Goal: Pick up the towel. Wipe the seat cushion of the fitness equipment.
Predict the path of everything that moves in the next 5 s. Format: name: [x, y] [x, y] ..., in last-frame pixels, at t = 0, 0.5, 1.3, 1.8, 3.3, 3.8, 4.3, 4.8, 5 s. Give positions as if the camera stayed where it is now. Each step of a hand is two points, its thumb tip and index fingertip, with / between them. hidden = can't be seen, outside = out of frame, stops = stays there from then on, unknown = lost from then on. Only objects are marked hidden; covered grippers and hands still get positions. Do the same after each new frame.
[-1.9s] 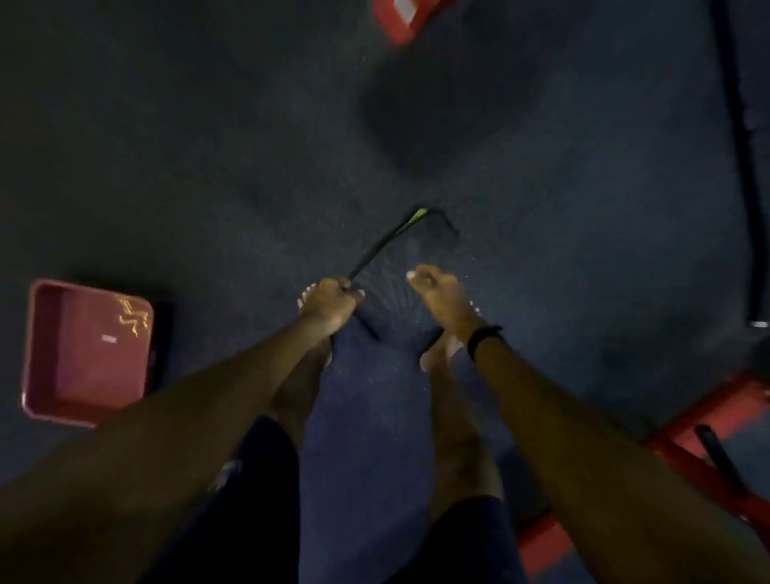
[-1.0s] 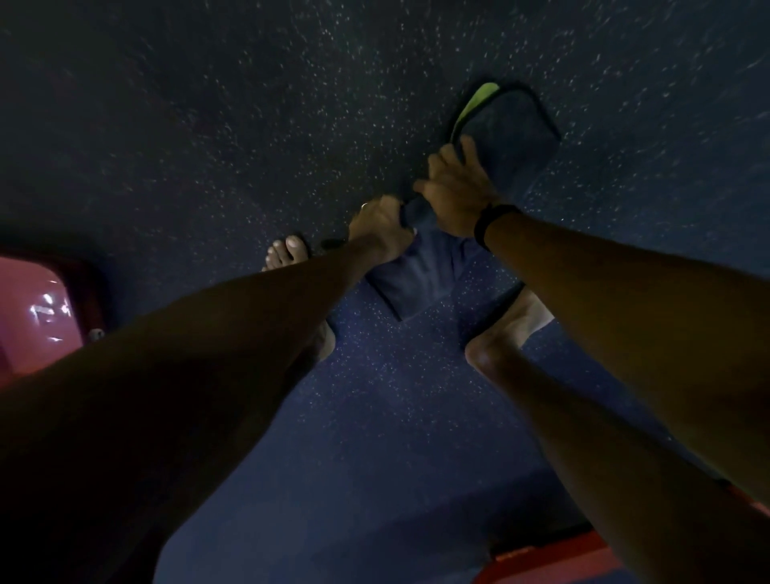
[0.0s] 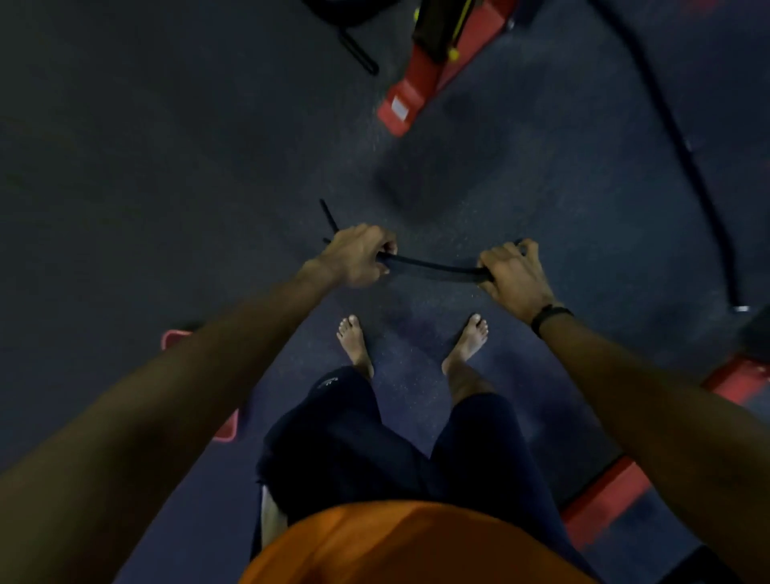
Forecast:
dark gray towel with green underside: [433, 267] [435, 261] [607, 332] outside hidden outside outside outside outside
left hand: [384, 270]/[388, 255] [344, 215]/[346, 210] [521, 178]/[474, 183] [620, 231]/[683, 221] unknown
right hand: [488, 284]/[488, 274] [558, 287]/[568, 285] outside outside unknown

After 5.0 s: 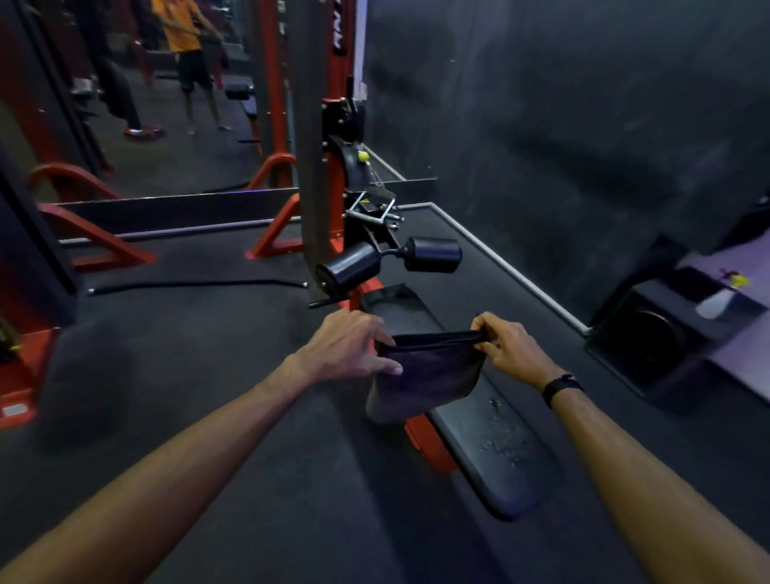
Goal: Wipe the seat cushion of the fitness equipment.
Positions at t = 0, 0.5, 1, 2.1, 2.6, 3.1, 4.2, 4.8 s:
dark gray towel with green underside: [426, 374] [575, 391] [530, 361] [500, 417] [490, 425] [534, 463] [550, 465] [498, 401]
left hand: [405, 364]/[394, 341] [539, 368]/[532, 354] [495, 354]/[494, 345] [490, 438]/[460, 443] [463, 452]/[445, 464] [463, 455]/[455, 471] stops
right hand: [480, 346]/[477, 337] [615, 368]/[616, 357] [563, 350]/[562, 340] [495, 436]/[489, 412] [470, 430]/[466, 414] [517, 472]/[507, 454] [536, 466]/[531, 451] [488, 397]/[492, 378]

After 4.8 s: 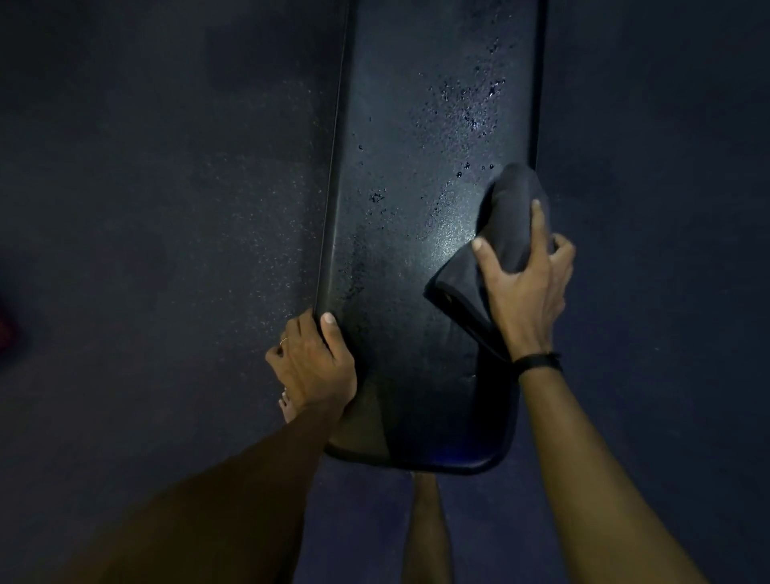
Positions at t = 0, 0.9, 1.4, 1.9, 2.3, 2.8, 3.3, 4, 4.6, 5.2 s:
dark gray towel with green underside: [496, 263] [503, 223] [484, 389] [473, 428] [402, 437] [369, 425] [357, 259] [360, 425] [393, 384] [479, 227]
left hand: [321, 313]/[321, 327] [324, 311]/[321, 319] [324, 312]/[320, 316] [324, 312]/[322, 313] [294, 318]/[308, 307] [237, 344]/[253, 324] [246, 331]/[239, 302] [226, 322]/[230, 307] [296, 295]/[314, 301] [315, 271]/[328, 296]
right hand: [476, 242]/[535, 204] [501, 191]/[537, 166] [472, 376]/[492, 351] [441, 484]/[418, 413] [353, 473]/[337, 431] [322, 464]/[300, 408] [307, 252]/[313, 223] [314, 427]/[313, 395] [350, 358]/[368, 323] [454, 178]/[474, 161]

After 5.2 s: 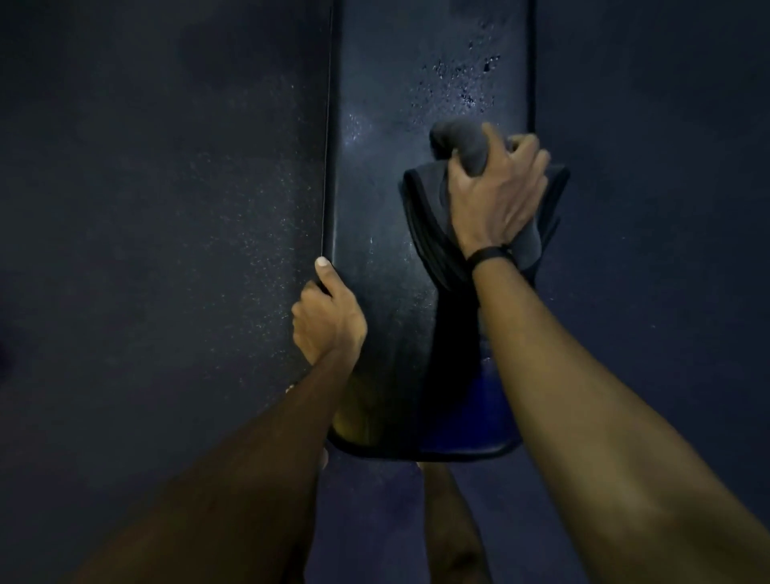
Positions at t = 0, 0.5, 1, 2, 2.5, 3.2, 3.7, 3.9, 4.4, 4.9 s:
dark gray towel with green underside: [484, 207] [473, 385] [489, 249] [504, 322] [511, 283] [507, 389] [503, 259] [511, 378] [432, 161] [496, 169]
right hand: [457, 158]/[476, 140] [435, 364]/[449, 335] [444, 227]/[476, 193] [477, 315]/[509, 276] [524, 240]/[552, 212] [522, 357]/[540, 336] [508, 224]/[545, 201] [515, 351]/[544, 330] [391, 125]/[420, 102] [488, 112]/[520, 105]

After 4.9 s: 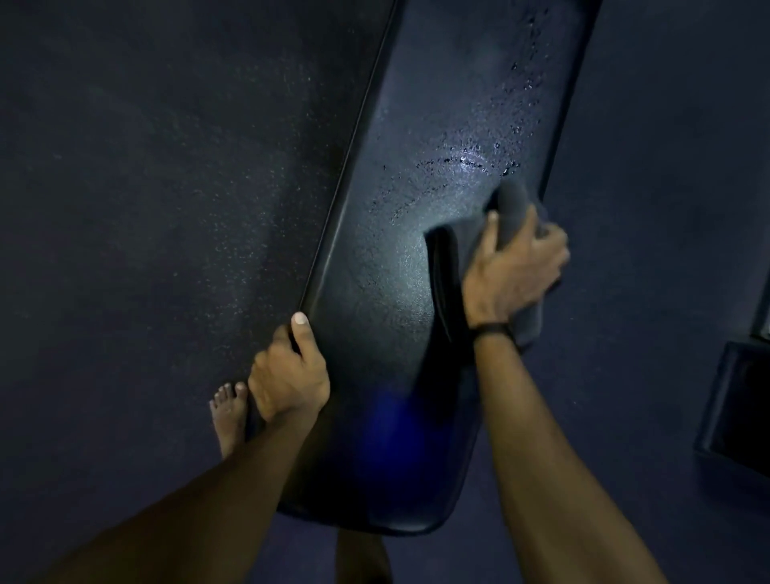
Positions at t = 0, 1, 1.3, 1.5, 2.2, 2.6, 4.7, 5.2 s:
dark gray towel with green underside: [487, 267] [368, 211] [374, 181] [370, 200] [314, 492] [320, 436] [482, 338] [482, 312]
left hand: [297, 313]/[305, 336] [293, 308]/[302, 331] [293, 312]/[302, 334] [299, 314]/[284, 306] [201, 350]/[224, 381] [200, 351]/[197, 411] [307, 259]/[313, 309] [308, 260]/[318, 312]
right hand: [495, 217]/[524, 216] [307, 202]/[319, 171] [312, 159]/[334, 152] [306, 182]/[328, 173] [268, 512]/[272, 467] [265, 406]/[283, 372] [486, 326]/[519, 310] [480, 275]/[504, 261]

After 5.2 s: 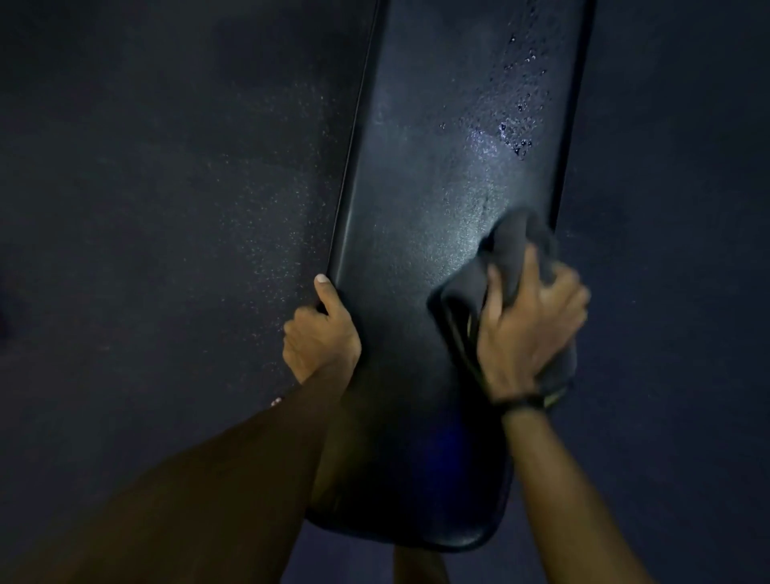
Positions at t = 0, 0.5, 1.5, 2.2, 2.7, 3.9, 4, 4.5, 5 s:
dark gray towel with green underside: [505, 307] [452, 474] [439, 186] [363, 442] [432, 489] [533, 130] [537, 130] [537, 126] [536, 137]
left hand: [319, 274]/[336, 324] [320, 275]/[338, 323] [319, 274]/[340, 324] [245, 381]/[262, 374] [290, 302]/[307, 309] [359, 64]/[358, 129] [358, 61]/[364, 129] [361, 60]/[357, 121] [358, 61]/[360, 127]
right hand: [497, 267]/[524, 249] [424, 456]/[430, 430] [386, 133]/[425, 115] [304, 435]/[320, 400] [388, 448]/[413, 433] [501, 81]/[529, 85] [503, 83]/[532, 86] [504, 83]/[534, 81] [503, 82]/[535, 68]

